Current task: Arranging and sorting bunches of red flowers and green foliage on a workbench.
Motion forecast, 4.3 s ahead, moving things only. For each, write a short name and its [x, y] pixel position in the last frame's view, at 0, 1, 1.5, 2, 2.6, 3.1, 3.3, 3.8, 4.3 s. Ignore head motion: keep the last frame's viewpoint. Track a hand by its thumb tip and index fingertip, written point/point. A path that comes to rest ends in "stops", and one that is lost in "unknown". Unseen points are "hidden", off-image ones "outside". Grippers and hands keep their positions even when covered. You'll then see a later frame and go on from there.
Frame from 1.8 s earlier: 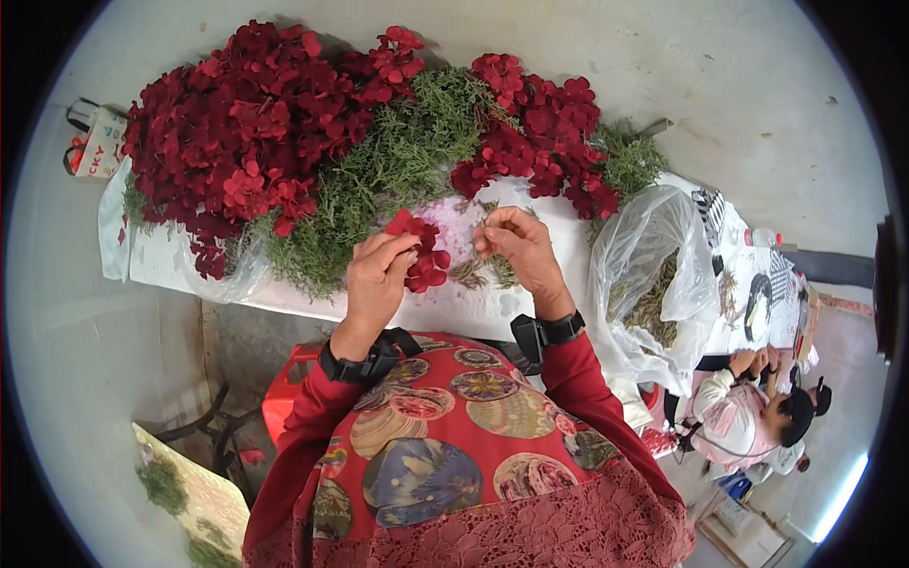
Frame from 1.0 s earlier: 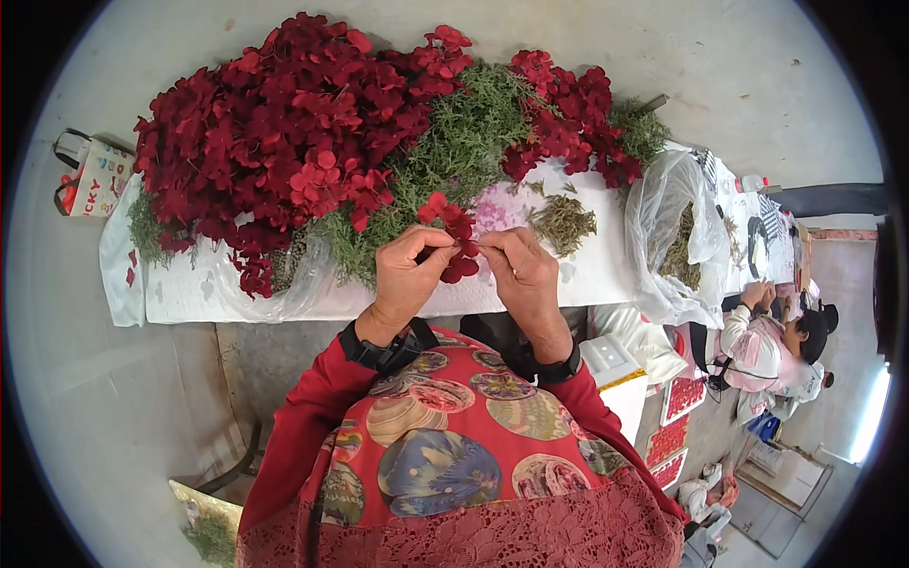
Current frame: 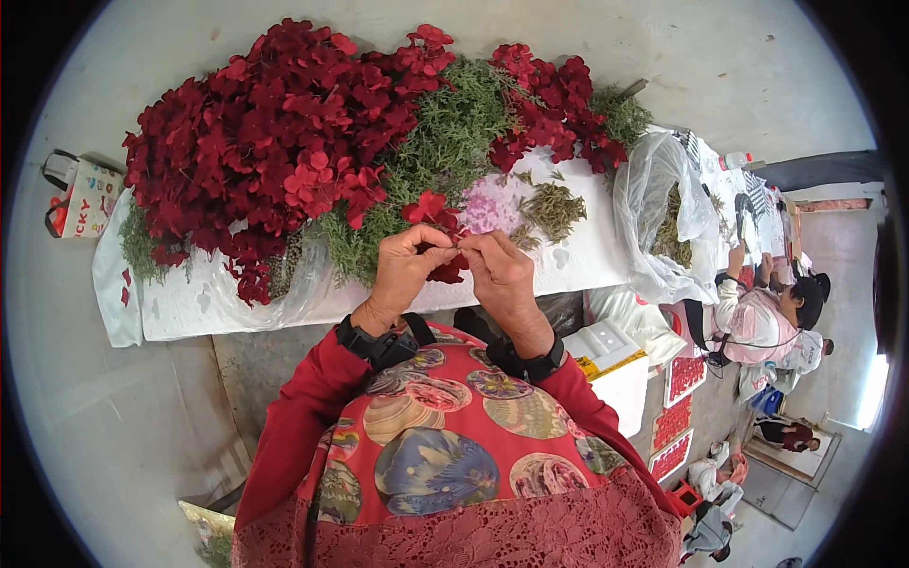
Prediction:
red flower sprig: [440, 234] [586, 228] [581, 156] [498, 158] [479, 177] [480, 185] [482, 186] [480, 194] [482, 203]
left hand: [452, 251]/[450, 246] [503, 77]/[503, 73] [569, 172]/[567, 172] [501, 209]/[499, 201] [477, 223]/[476, 212] [477, 231]/[478, 219] [479, 232]/[480, 223] [476, 239]/[487, 228] [489, 239]/[491, 231]
right hand: [469, 247]/[466, 241] [612, 245]/[610, 238] [611, 181]/[607, 174] [527, 191]/[524, 182] [504, 218]/[502, 210] [504, 227]/[501, 221] [504, 229]/[502, 223] [505, 234]/[502, 228] [511, 235]/[509, 227]

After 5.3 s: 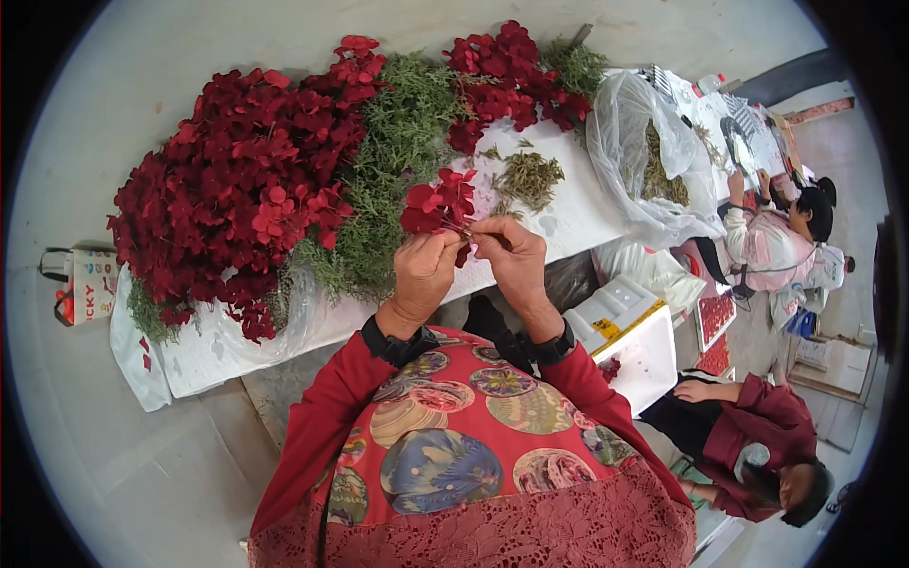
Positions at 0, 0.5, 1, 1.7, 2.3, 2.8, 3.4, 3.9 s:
red flower sprig: [440, 207] [627, 299] hidden hidden hidden hidden hidden hidden
red flower sprig: hidden hidden hidden hidden hidden [504, 162] [484, 152] [497, 192]
small green branched stem: hidden hidden hidden [525, 178] [553, 170] [568, 167] [551, 160] [504, 183]
left hand: [458, 242]/[454, 236] [525, 259]/[525, 250] [469, 168]/[462, 160] [516, 75]/[508, 59] [483, 184]/[485, 173] [510, 157]/[500, 152] [479, 170]/[474, 167] [493, 187]/[496, 186]
right hand: [477, 236]/[473, 226] [640, 324]/[639, 318] [614, 284]/[620, 274] [533, 187]/[528, 181] [565, 181]/[562, 178] [575, 178]/[572, 166] [556, 164]/[548, 148] [503, 200]/[505, 175]

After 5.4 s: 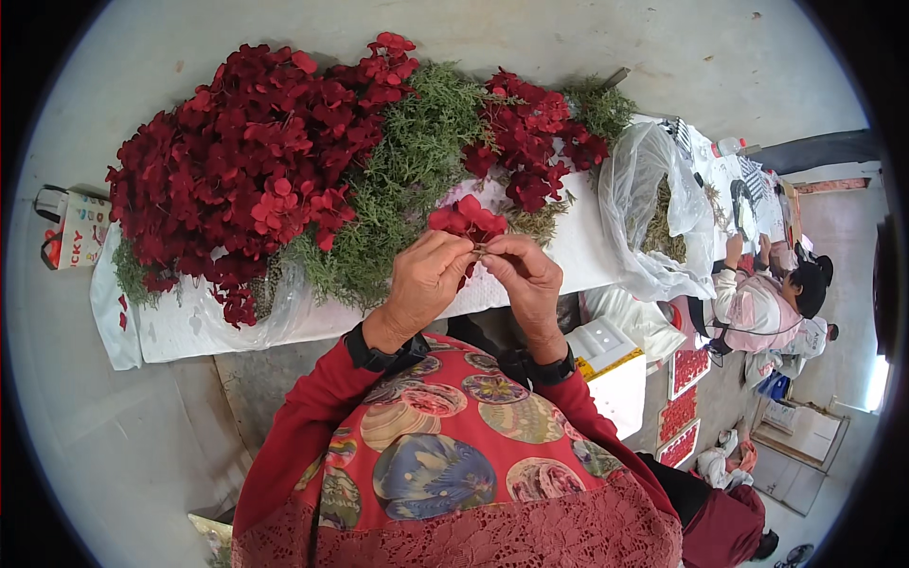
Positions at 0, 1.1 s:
right hand: [486, 265]/[491, 250] [489, 276]/[483, 268]

